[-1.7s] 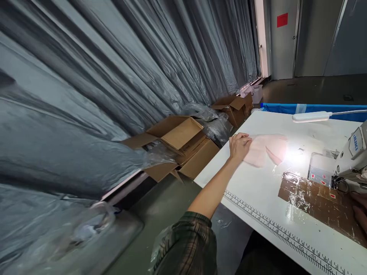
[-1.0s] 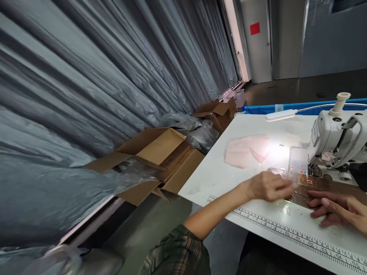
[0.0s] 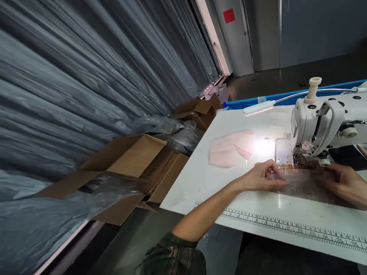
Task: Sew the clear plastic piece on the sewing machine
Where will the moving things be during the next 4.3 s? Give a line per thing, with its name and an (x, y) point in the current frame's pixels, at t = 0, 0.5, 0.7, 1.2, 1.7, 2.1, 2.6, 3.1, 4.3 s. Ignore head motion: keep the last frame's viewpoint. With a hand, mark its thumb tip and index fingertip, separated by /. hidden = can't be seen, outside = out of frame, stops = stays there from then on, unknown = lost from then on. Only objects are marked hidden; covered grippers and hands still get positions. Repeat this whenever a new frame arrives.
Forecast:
translucent plastic piece: (299, 182) (301, 182) (304, 182) (277, 178) (279, 178) (281, 178) stops
left hand: (285, 184)/(275, 175) (283, 196)/(292, 187) (287, 197)/(292, 187) (278, 175)/(276, 161) (271, 169)/(269, 157) (272, 164)/(264, 147) (278, 198)/(282, 182) (281, 203)/(281, 205) (281, 201)/(285, 198)
right hand: (313, 174)/(313, 175) (314, 179)/(324, 177) (318, 171)/(328, 178) (270, 167)/(276, 167) (299, 181)/(288, 174) (300, 174)/(289, 170) (300, 178)/(288, 173) (301, 178)/(289, 176) (298, 179)/(288, 171)

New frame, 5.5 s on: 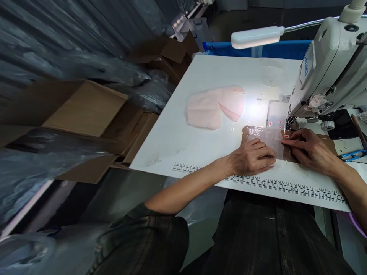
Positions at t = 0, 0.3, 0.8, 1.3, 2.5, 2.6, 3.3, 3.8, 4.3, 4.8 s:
translucent plastic piece: (270, 144) (271, 144) (271, 145) (276, 140) (276, 139) (276, 139) (276, 139) (276, 140) (277, 137) (277, 126)
left hand: (272, 165)/(272, 162) (274, 164)/(272, 162) (275, 153)/(274, 145) (283, 136)/(280, 130) (282, 135)/(285, 127) (282, 135)/(285, 127) (282, 135)/(285, 127) (282, 140)/(280, 140) (283, 139)/(281, 133) (284, 132)/(282, 125)
right hand: (292, 146)/(280, 142) (296, 146)/(282, 143) (292, 152)/(279, 150) (295, 146)/(282, 142) (295, 144)/(282, 140) (296, 144)/(282, 139) (296, 143)/(282, 141) (296, 144)/(283, 141) (296, 143)/(283, 137) (297, 142)/(286, 134)

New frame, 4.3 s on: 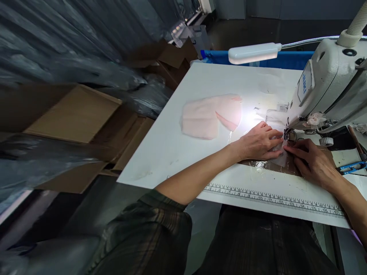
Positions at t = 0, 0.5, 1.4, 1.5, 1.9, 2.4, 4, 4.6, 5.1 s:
translucent plastic piece: (275, 147) (276, 136) (276, 137) (276, 136) (277, 137) (276, 136) (273, 128) (272, 122) (273, 102)
left hand: (282, 150)/(279, 143) (283, 143)/(280, 135) (279, 149)/(278, 151) (280, 145)/(278, 147) (282, 150)/(278, 152) (281, 152)/(278, 154) (276, 151)/(282, 138) (278, 141)/(282, 126) (283, 97)/(275, 108)
right hand: (295, 155)/(282, 148) (296, 154)/(284, 145) (299, 150)/(288, 144) (299, 149)/(289, 144) (298, 150)/(287, 142) (295, 153)/(284, 143) (303, 141)/(303, 151) (301, 144)/(299, 141) (300, 146)/(294, 139)

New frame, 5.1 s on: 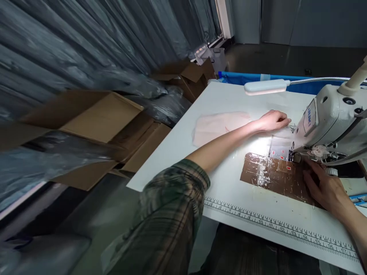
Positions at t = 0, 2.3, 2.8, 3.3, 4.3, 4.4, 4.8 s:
translucent plastic piece: hidden (230, 146) (277, 246) (287, 175) stops
left hand: (290, 119)/(282, 128) (230, 140)/(233, 142) (288, 244)/(292, 217) (272, 159)/(275, 151) (277, 156)/(275, 149) (273, 148)/(275, 143) (276, 146)/(277, 149)

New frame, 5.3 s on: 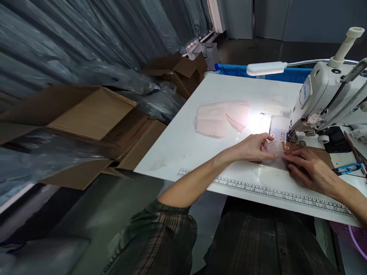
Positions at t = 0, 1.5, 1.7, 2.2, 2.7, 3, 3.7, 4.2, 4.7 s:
left hand: (278, 152)/(275, 143) (269, 144)/(268, 132) (269, 143)/(267, 132) (275, 177)/(273, 174) (276, 173)/(275, 175) (277, 177)/(276, 176) (275, 174)/(274, 175) (278, 175)/(278, 169) (282, 151)/(283, 145)
right hand: (290, 163)/(281, 156) (294, 154)/(283, 144) (294, 154)/(282, 147) (291, 155)/(282, 151) (293, 155)/(282, 147) (292, 155)/(281, 150) (297, 154)/(284, 148) (294, 160)/(282, 157) (295, 159)/(283, 157)

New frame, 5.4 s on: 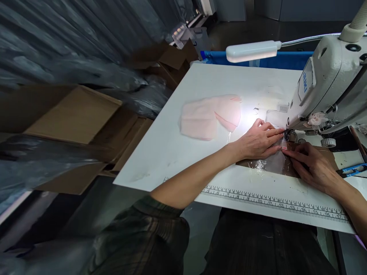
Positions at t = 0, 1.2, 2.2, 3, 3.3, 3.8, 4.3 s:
translucent plastic piece: (274, 153) (276, 153) (276, 154) (277, 147) (277, 148) (277, 144) (276, 141)
left hand: (280, 146)/(284, 136) (283, 147)/(284, 137) (280, 154)/(283, 146) (279, 156)/(277, 156) (279, 154)/(279, 158) (275, 152)/(278, 157) (281, 156)/(277, 159)
right hand: (292, 159)/(281, 152) (294, 159)/(281, 152) (293, 159)/(281, 151) (298, 156)/(285, 152) (300, 154)/(288, 149) (302, 152)/(292, 147) (302, 143)/(292, 143)

